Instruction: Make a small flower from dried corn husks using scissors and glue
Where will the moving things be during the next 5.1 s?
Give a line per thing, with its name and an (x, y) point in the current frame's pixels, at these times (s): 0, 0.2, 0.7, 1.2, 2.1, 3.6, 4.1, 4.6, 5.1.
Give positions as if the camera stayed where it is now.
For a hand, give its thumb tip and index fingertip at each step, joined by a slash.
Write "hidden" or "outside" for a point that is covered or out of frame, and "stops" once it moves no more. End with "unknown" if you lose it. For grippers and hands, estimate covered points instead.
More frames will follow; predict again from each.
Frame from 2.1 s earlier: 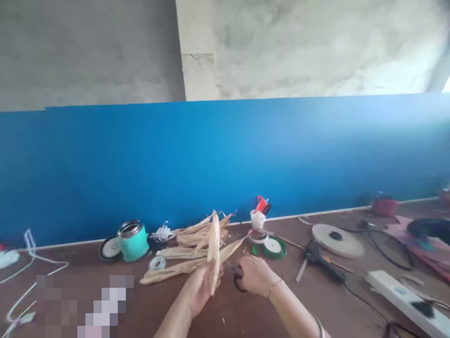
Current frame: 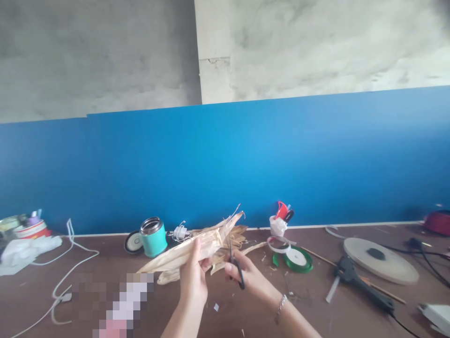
black-handled scissors: (234, 263) (226, 268) (226, 269) (226, 268) (235, 260) (241, 253) (238, 258) (243, 251) (239, 257)
wide dried corn husk: (184, 252) (185, 253) (183, 255) (182, 255) (185, 248) (215, 254) (208, 248) (207, 250) (192, 242)
left hand: (200, 239)/(200, 239) (203, 240)/(204, 242) (204, 241)/(202, 242) (205, 241)/(203, 244) (208, 241)/(208, 243) (230, 258)/(231, 249) (227, 247)/(226, 247) (209, 237)/(214, 241) (207, 238)/(205, 241)
right hand: (225, 265)/(227, 264) (221, 276)/(218, 275) (218, 278)/(220, 273) (215, 276)/(218, 272) (224, 258)/(228, 266) (229, 262)/(234, 255) (226, 270)/(230, 257) (233, 261)/(235, 250) (227, 268)/(231, 258)

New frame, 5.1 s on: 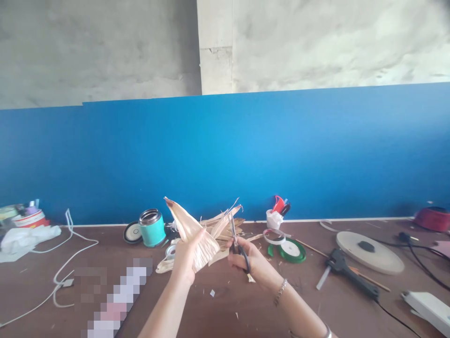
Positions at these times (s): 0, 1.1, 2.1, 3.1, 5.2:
black-handled scissors: (237, 247) (228, 265) (228, 265) (227, 264) (227, 270)
wide dried corn husk: (191, 233) (188, 230) (186, 229) (184, 231) (196, 241)
left hand: (206, 229)/(204, 232) (206, 227)/(201, 228) (203, 226)/(198, 226) (199, 226)/(195, 227) (208, 234)/(206, 235)
right hand: (226, 257)/(229, 249) (222, 277)/(220, 272) (221, 278)/(219, 272) (218, 277)/(220, 271) (216, 273)/(213, 270)

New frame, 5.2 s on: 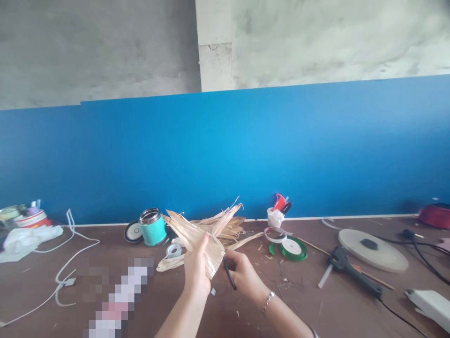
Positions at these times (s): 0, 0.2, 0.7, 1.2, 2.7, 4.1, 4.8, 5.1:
black-handled scissors: (227, 269) (227, 270) (229, 261) (239, 245) (227, 265) (228, 269) (231, 255) (235, 250)
wide dried corn husk: (195, 240) (195, 240) (184, 227) (201, 233) (191, 239) (201, 246) (201, 241) (202, 234)
left hand: (208, 233)/(206, 234) (208, 233)/(206, 234) (200, 226)/(198, 226) (219, 234)/(216, 238) (202, 230)/(202, 231) (212, 238)/(210, 236) (214, 234)/(213, 237) (218, 234)/(216, 237)
right hand: (217, 272)/(213, 269) (217, 273)/(214, 269) (227, 267)/(221, 267) (226, 254)/(230, 245) (218, 277)/(219, 267) (214, 269)/(210, 256) (222, 257)/(224, 261) (221, 262)/(228, 250)

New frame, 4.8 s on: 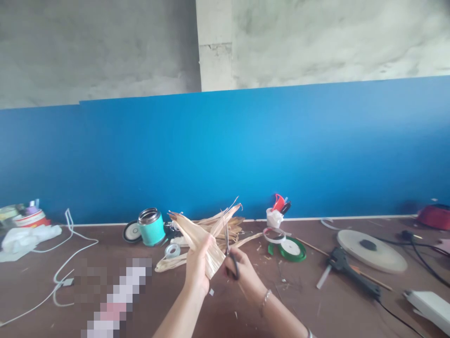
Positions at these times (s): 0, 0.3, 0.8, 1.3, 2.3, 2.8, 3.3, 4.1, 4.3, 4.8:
black-handled scissors: (230, 255) (234, 250) (221, 268) (221, 266) (224, 264) (236, 248) (238, 246) (229, 260) stops
wide dried corn husk: (200, 241) (200, 234) (178, 227) (181, 229) (180, 229) (202, 237) (194, 235) (189, 232) stops
left hand: (212, 235)/(211, 237) (217, 235)/(214, 237) (198, 226)/(193, 225) (200, 227)/(194, 226) (198, 225)/(196, 225) (218, 236)/(216, 236) (214, 236)/(211, 233) (209, 232)/(207, 232) stops
right hand: (220, 257)/(223, 261) (219, 263)/(227, 251) (220, 276)/(216, 276) (213, 275)/(214, 277) (216, 276)/(221, 276) (222, 255)/(229, 246) (224, 256)/(230, 247) (220, 268)/(222, 269) (218, 271)/(222, 270) (220, 273)/(225, 272)

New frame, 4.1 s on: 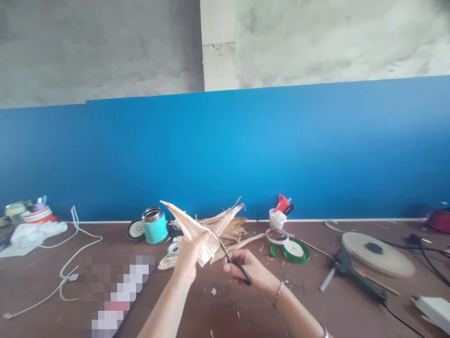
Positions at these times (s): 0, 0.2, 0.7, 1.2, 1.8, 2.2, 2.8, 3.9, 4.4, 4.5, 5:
left hand: (212, 231)/(210, 232) (209, 229)/(208, 230) (209, 228)/(207, 231) (208, 228)/(207, 232) (210, 232)/(207, 233) (205, 226)/(202, 226) (208, 227)/(205, 227) (204, 226)/(200, 225) (206, 228)/(203, 226) stops
right hand: (223, 267)/(225, 268) (221, 270)/(225, 270) (222, 273)/(227, 272) (224, 274)/(229, 272) (228, 278)/(232, 279) (227, 282)/(229, 284) (229, 277)/(225, 276) (230, 270)/(228, 272) stops

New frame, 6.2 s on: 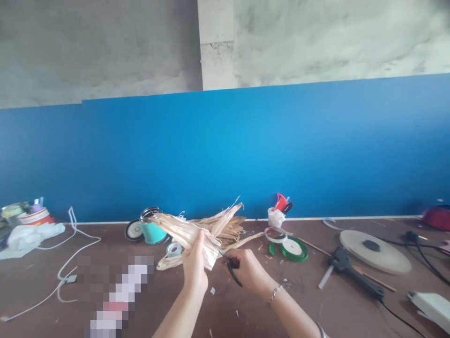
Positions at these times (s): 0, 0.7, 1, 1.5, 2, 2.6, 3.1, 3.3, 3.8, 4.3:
black-handled scissors: (230, 262) (230, 263) (231, 264) (237, 245) (237, 254) (226, 267) (225, 267) stops
wide dried corn husk: (188, 236) (190, 237) (189, 237) (201, 239) (190, 232) (185, 231) stops
left hand: (204, 230)/(207, 232) (205, 231)/(207, 234) (203, 231)/(203, 232) (214, 233)/(217, 238) (204, 229)/(203, 231) (201, 228)/(201, 230) (203, 229)/(202, 229) stops
right hand: (229, 267)/(223, 269) (230, 269)/(224, 270) (227, 271)/(224, 271) (227, 254)/(230, 247) (226, 260)/(229, 253) (215, 279)/(215, 272) (215, 277)/(215, 272) (216, 276)/(215, 272) (216, 275)/(219, 274) (218, 274)/(220, 275)

